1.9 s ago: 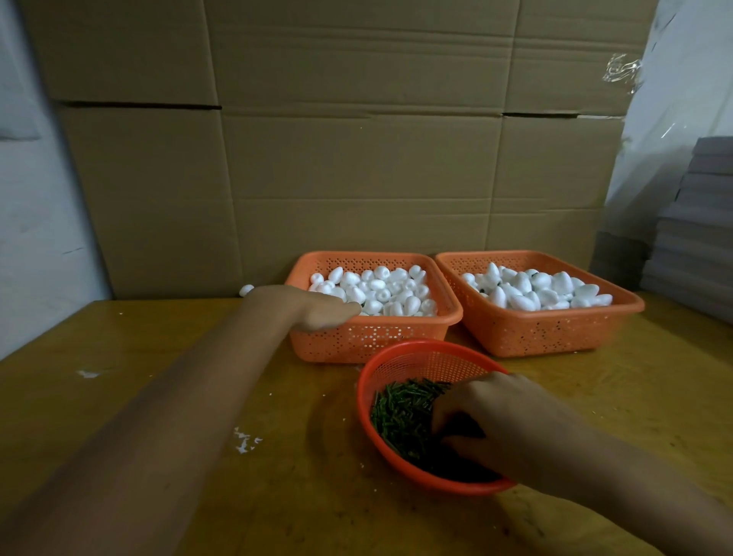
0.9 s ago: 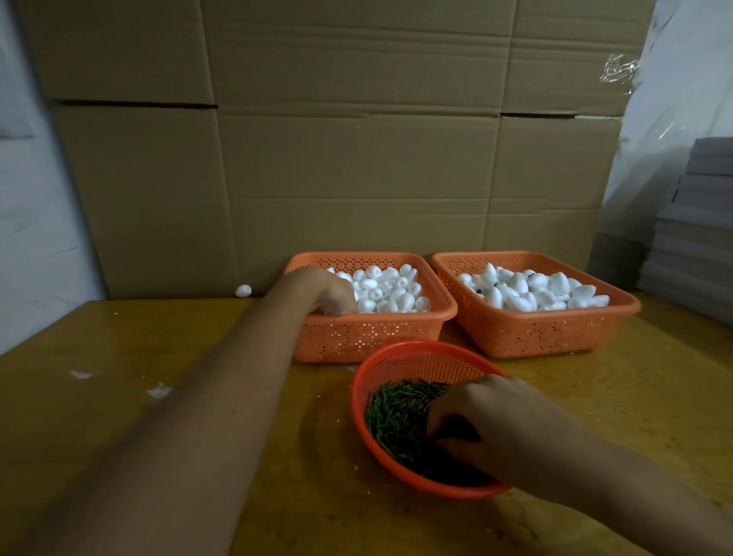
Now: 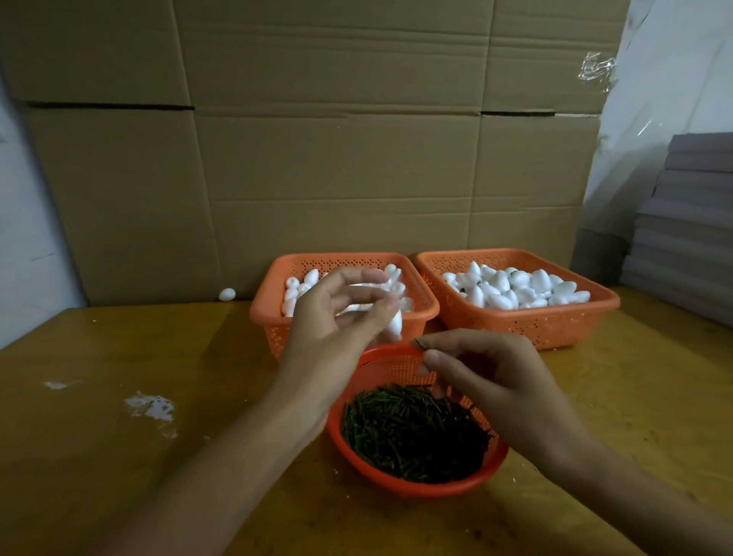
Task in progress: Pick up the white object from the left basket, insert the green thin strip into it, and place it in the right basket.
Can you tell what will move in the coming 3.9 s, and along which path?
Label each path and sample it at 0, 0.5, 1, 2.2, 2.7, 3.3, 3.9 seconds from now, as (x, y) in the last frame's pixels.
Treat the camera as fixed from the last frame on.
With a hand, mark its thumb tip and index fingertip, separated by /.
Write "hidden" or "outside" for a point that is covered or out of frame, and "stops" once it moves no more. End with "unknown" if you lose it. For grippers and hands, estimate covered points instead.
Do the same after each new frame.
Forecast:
white foam bud: (394, 322) (378, 378) (380, 380) (409, 397) (373, 368) (375, 383) (376, 377)
thin green stem: (420, 344) (405, 372) (405, 377) hidden hidden (401, 391) (397, 388)
left hand: (397, 300)/(391, 281) (393, 396)/(385, 361) (393, 400)/(386, 361) (424, 412)/(419, 382) (393, 376)/(368, 354) (392, 392)/(365, 367) (393, 394)/(369, 348)
right hand: (432, 357)/(415, 344) (418, 377)/(415, 370) (417, 378)/(412, 373) (413, 402)/(422, 387) (408, 401)/(407, 392) stops

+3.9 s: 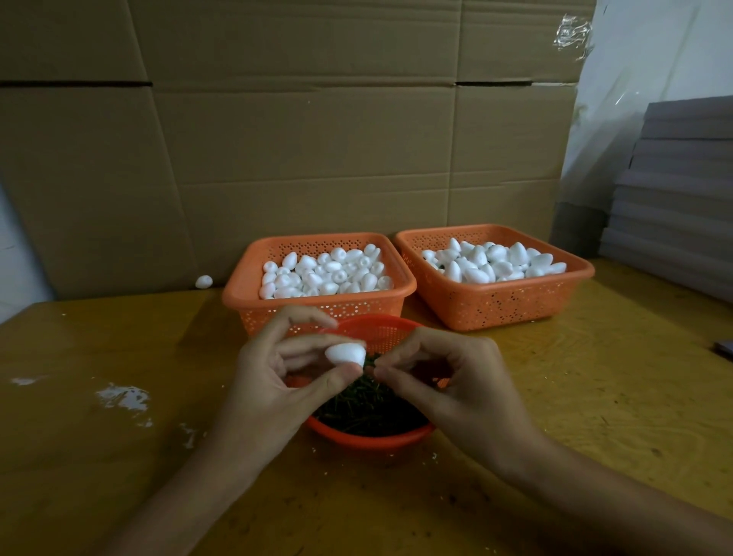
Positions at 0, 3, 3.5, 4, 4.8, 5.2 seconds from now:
white foam bud: hidden hidden (329, 310) (324, 343) (310, 333) (322, 337)
left hand: (363, 370)/(339, 325) (315, 278)/(315, 283) (339, 319)/(332, 296) (334, 351)/(319, 325) (319, 348)/(309, 317) (326, 352)/(322, 321)
right hand: (382, 374)/(381, 372) (362, 381)/(351, 371) (363, 324)/(366, 324) (363, 336)/(359, 334) (361, 338)/(356, 330) (359, 341)/(364, 322)

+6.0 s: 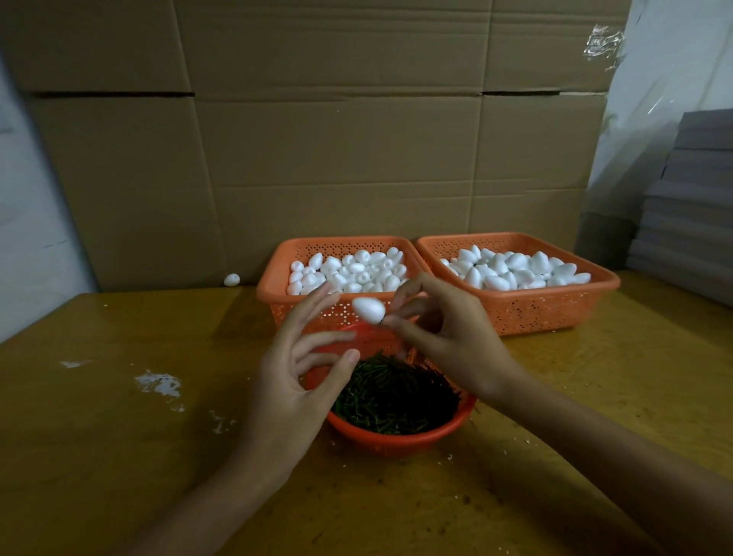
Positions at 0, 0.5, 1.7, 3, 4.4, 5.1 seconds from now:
white foam bud: (369, 310) hidden (447, 257) (447, 257) (447, 257) hidden
thin green stem: (387, 315) hidden (464, 262) hidden hidden hidden
white foam bud: hidden hidden (348, 333) (334, 333) (447, 222) hidden
thin green stem: hidden hidden hidden (376, 320) (465, 229) hidden
left hand: (358, 350)/(331, 285) (389, 394)/(381, 419) (344, 334)/(341, 310) (329, 342)/(335, 321) (363, 365)/(367, 350) (374, 374)/(379, 390)
right hand: (389, 322)/(398, 308) (454, 238)/(451, 236) (352, 345)/(334, 311) (391, 314)/(390, 315) (464, 237)/(462, 240) (391, 282)/(382, 287)

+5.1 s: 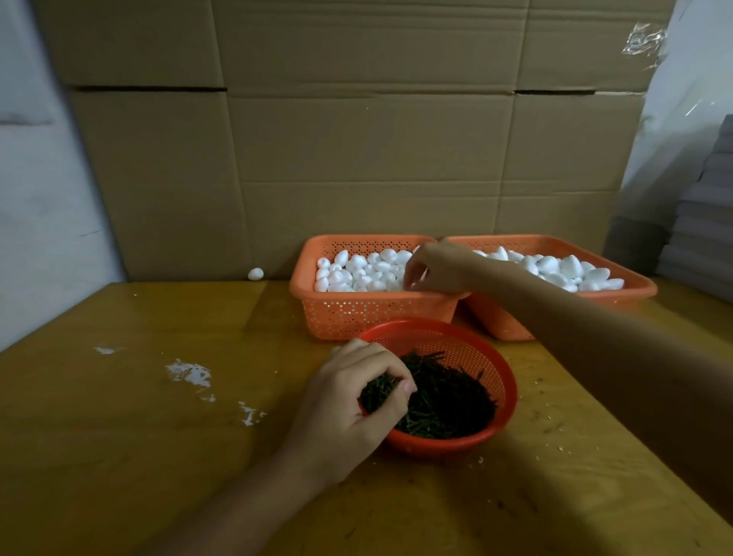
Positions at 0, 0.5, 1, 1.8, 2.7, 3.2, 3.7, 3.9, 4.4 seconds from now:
white foam bud: hidden hidden hidden (398, 352) (368, 337) (361, 328) (374, 336) (376, 339) (394, 355)
thin green stem: hidden hidden hidden hidden hidden (405, 320) (394, 337) (395, 342) hidden
left hand: (407, 373)/(411, 389) (406, 375)/(411, 387) (407, 375)/(402, 336) (401, 361)/(412, 337) (362, 336)/(366, 325) (358, 333)/(363, 315) (367, 334)/(381, 320) (373, 337)/(384, 316) (401, 358)/(394, 344)

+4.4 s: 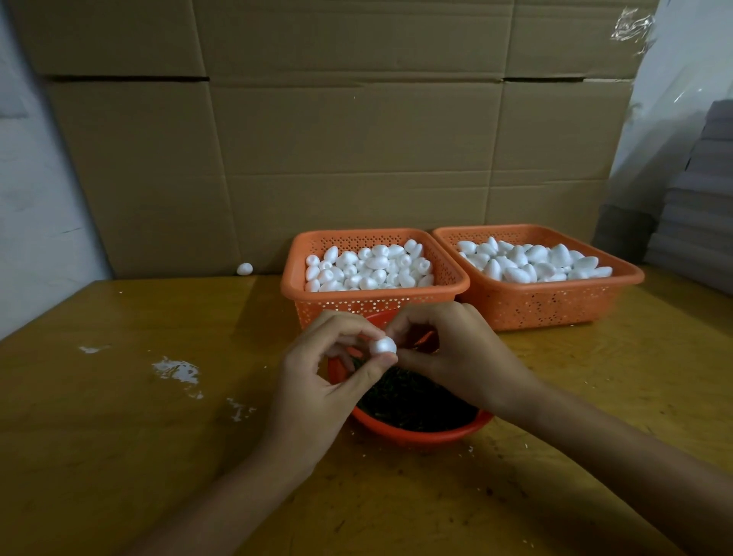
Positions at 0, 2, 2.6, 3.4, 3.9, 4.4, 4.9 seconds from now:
white foam bud: hidden hidden (373, 339) (365, 334) (364, 340) (358, 338) (361, 331)
thin green stem: hidden hidden hidden hidden (412, 342) (389, 321) (387, 316)
left hand: (389, 349)/(382, 336) (406, 379)/(407, 352) (367, 330)/(382, 309) (375, 339)/(366, 314) (379, 344)/(361, 333) (377, 351)/(352, 332) (368, 336)/(348, 332)
right hand: (384, 355)/(383, 346) (397, 280)/(379, 271) (367, 355)/(359, 316) (409, 362)/(401, 354) (408, 331)/(412, 329) (403, 320)/(399, 304) (400, 316)/(408, 302)

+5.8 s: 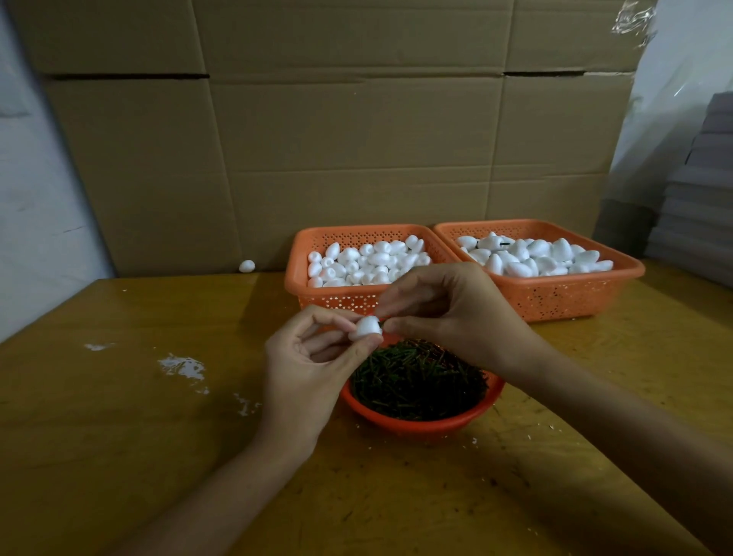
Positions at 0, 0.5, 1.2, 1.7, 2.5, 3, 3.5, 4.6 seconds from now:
white foam bud: (366, 330) (368, 330) (503, 217) hidden hidden hidden hidden hidden
thin green stem: (381, 324) (388, 336) (514, 220) hidden hidden hidden hidden hidden
white foam bud: hidden hidden hidden hidden (407, 272) (377, 323) (364, 323) (349, 315)
left hand: (375, 342)/(354, 332) (383, 348)/(363, 309) (394, 348)/(393, 387) unknown
right hand: (389, 331)/(385, 305) (391, 348)/(392, 323) (524, 216)/(515, 215) unknown

